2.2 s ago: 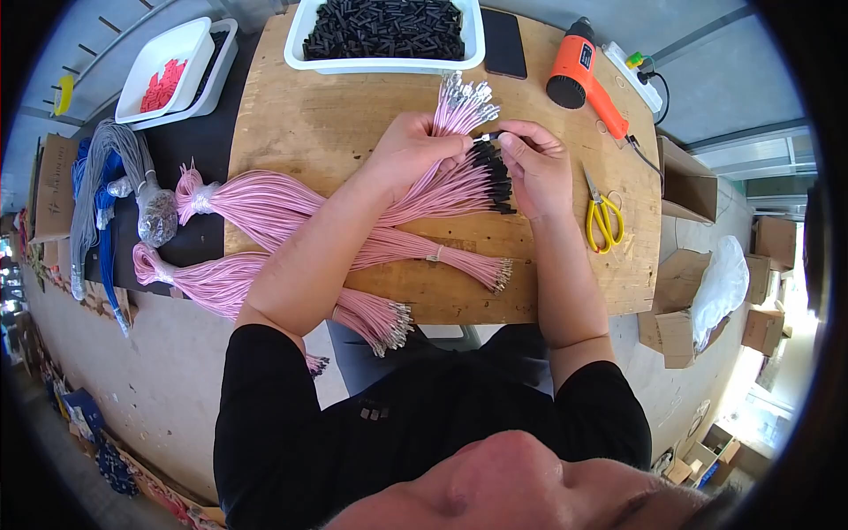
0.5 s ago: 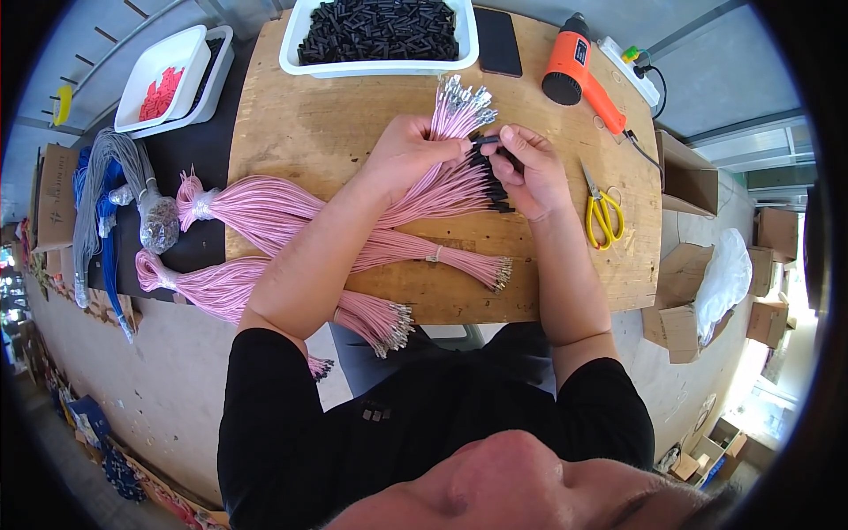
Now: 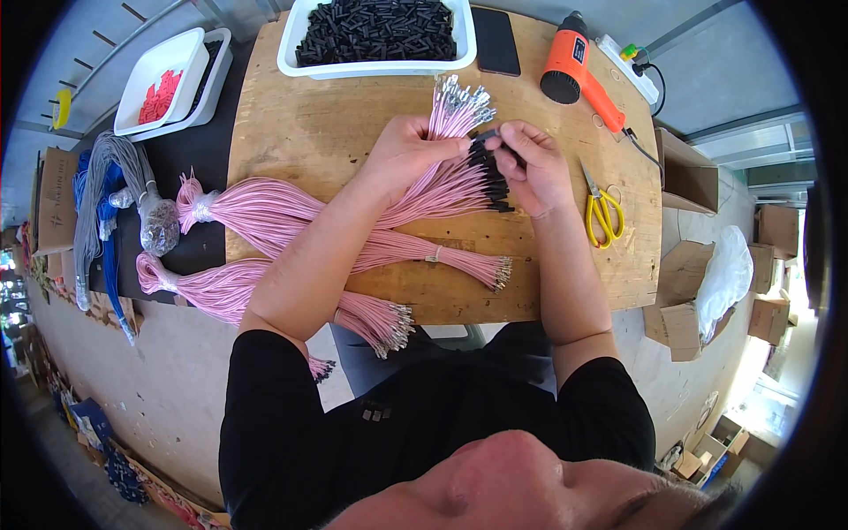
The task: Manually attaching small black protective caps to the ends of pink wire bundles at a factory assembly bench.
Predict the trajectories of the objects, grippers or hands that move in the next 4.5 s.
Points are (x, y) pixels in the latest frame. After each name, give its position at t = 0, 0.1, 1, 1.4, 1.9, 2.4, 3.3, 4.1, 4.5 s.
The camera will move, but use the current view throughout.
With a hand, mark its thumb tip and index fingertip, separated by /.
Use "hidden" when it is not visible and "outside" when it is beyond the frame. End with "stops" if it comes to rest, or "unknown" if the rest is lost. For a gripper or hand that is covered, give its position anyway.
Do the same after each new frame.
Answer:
small black cap: (513, 155) (525, 146) (519, 129) (517, 122) (491, 132) (491, 131) (489, 136) (497, 133) (491, 137)
right hand: (510, 128)/(497, 130) (521, 123)/(510, 121) (494, 136)/(490, 132) (524, 122)/(516, 107) (498, 139)/(497, 126) (500, 138)/(500, 124) (499, 141)/(499, 131) (516, 124)/(498, 127) (510, 129)/(497, 131)

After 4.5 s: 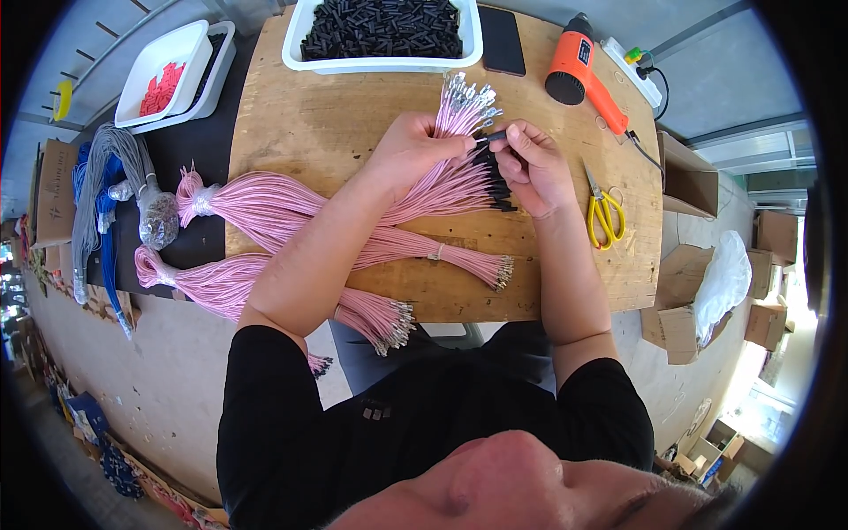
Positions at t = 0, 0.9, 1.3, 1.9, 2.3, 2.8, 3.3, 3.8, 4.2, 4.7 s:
small black cap: hidden hidden hidden (535, 131) (524, 117) (498, 129) (495, 128) (495, 132) (491, 134) (501, 132)
right hand: (515, 128)/(502, 130) (498, 136)/(497, 131) (511, 132)/(506, 130) (538, 128)/(533, 114) (530, 123)/(526, 111) (507, 132)/(502, 122) (501, 134)/(499, 122) (504, 132)/(499, 123) (501, 135)/(497, 127) (523, 122)/(505, 125)

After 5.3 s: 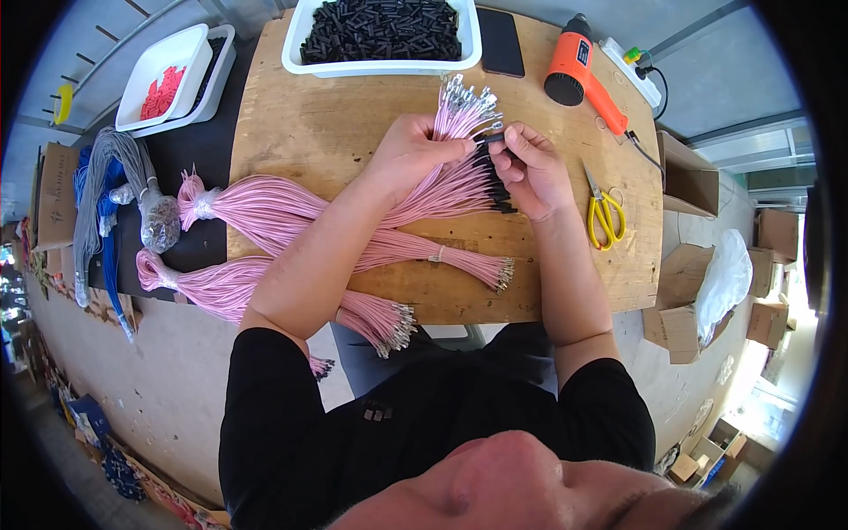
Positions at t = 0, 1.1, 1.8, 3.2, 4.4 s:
small black cap: hidden hidden (528, 121) (492, 137) (497, 137)
right hand: (513, 130)/(503, 135) (495, 140)/(497, 138) (533, 124)/(522, 114) (502, 140)/(498, 130) (515, 128)/(498, 130)

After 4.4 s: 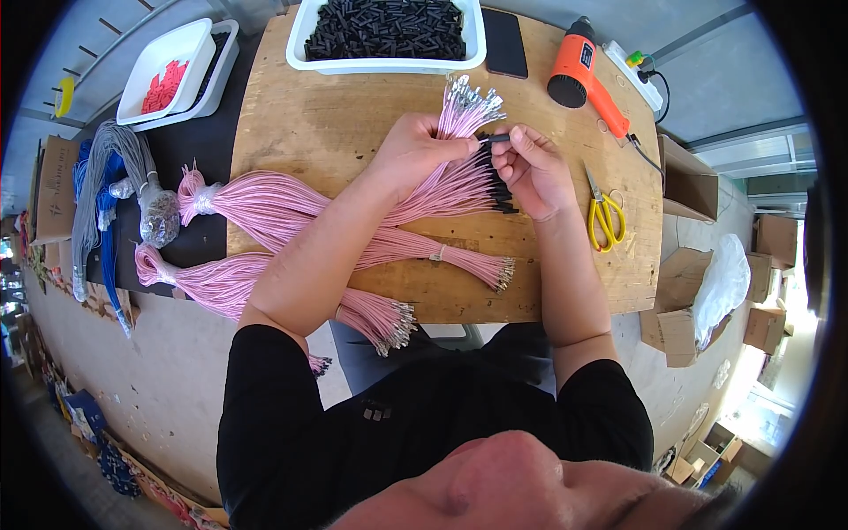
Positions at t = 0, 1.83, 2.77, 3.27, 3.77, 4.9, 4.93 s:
handful of black caps: hidden hidden hidden hidden (400, 39) (458, 3) (447, 7)
left hand: (473, 147)/(472, 144) (473, 145)/(471, 130) (477, 140)/(484, 140) (457, 120)/(470, 126) (460, 120)/(472, 126) (470, 116)/(475, 122) (467, 116)/(472, 122)
right hand: (518, 129)/(501, 131) (468, 417)/(497, 439) (397, 76)/(440, 97) (462, 52)/(461, 32) (403, 57)/(385, 33) outside outside

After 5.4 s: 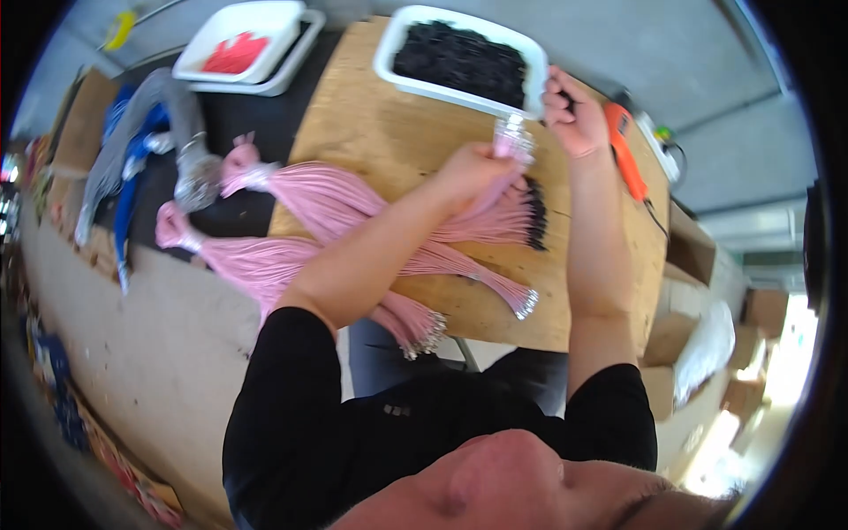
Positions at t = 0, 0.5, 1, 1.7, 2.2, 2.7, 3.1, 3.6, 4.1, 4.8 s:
handful of black caps: (567, 102) (553, 198) (568, 190) (560, 206) (568, 193) (570, 193) (570, 194) (570, 195) (564, 205) (561, 210)
left hand: (519, 164)/(524, 167) (526, 186)/(526, 179) (522, 180)/(519, 178) (521, 179)/(519, 180) (523, 183)/(521, 182) (524, 188)/(522, 185) (526, 187)/(524, 185) (526, 186)/(523, 186) (525, 189)/(523, 186) (525, 195)/(521, 191)
right hand: (561, 78)/(552, 77) (548, 172)/(540, 171) (573, 171)/(554, 163) (556, 181)/(548, 170) (550, 187)/(549, 177) (553, 185)/(551, 175) (551, 186)/(549, 178) (551, 187)/(549, 178) (566, 180)/(552, 180) (556, 185)/(546, 186)

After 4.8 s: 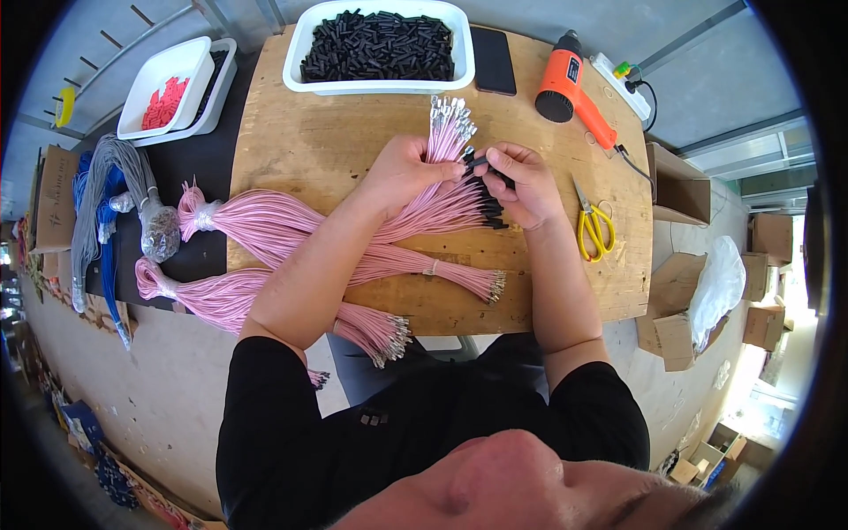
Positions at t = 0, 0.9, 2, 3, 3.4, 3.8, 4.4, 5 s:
handful of black caps: (505, 178) (514, 166) (509, 154) (512, 155) (514, 155) (507, 173) (503, 178) (513, 170)
right hand: (492, 151)/(482, 155) (510, 144)/(497, 132) (492, 154)/(487, 142) (491, 153)/(486, 148) (493, 150)/(489, 148) (502, 145)/(488, 152) (495, 150)/(483, 157) (503, 144)/(492, 146)

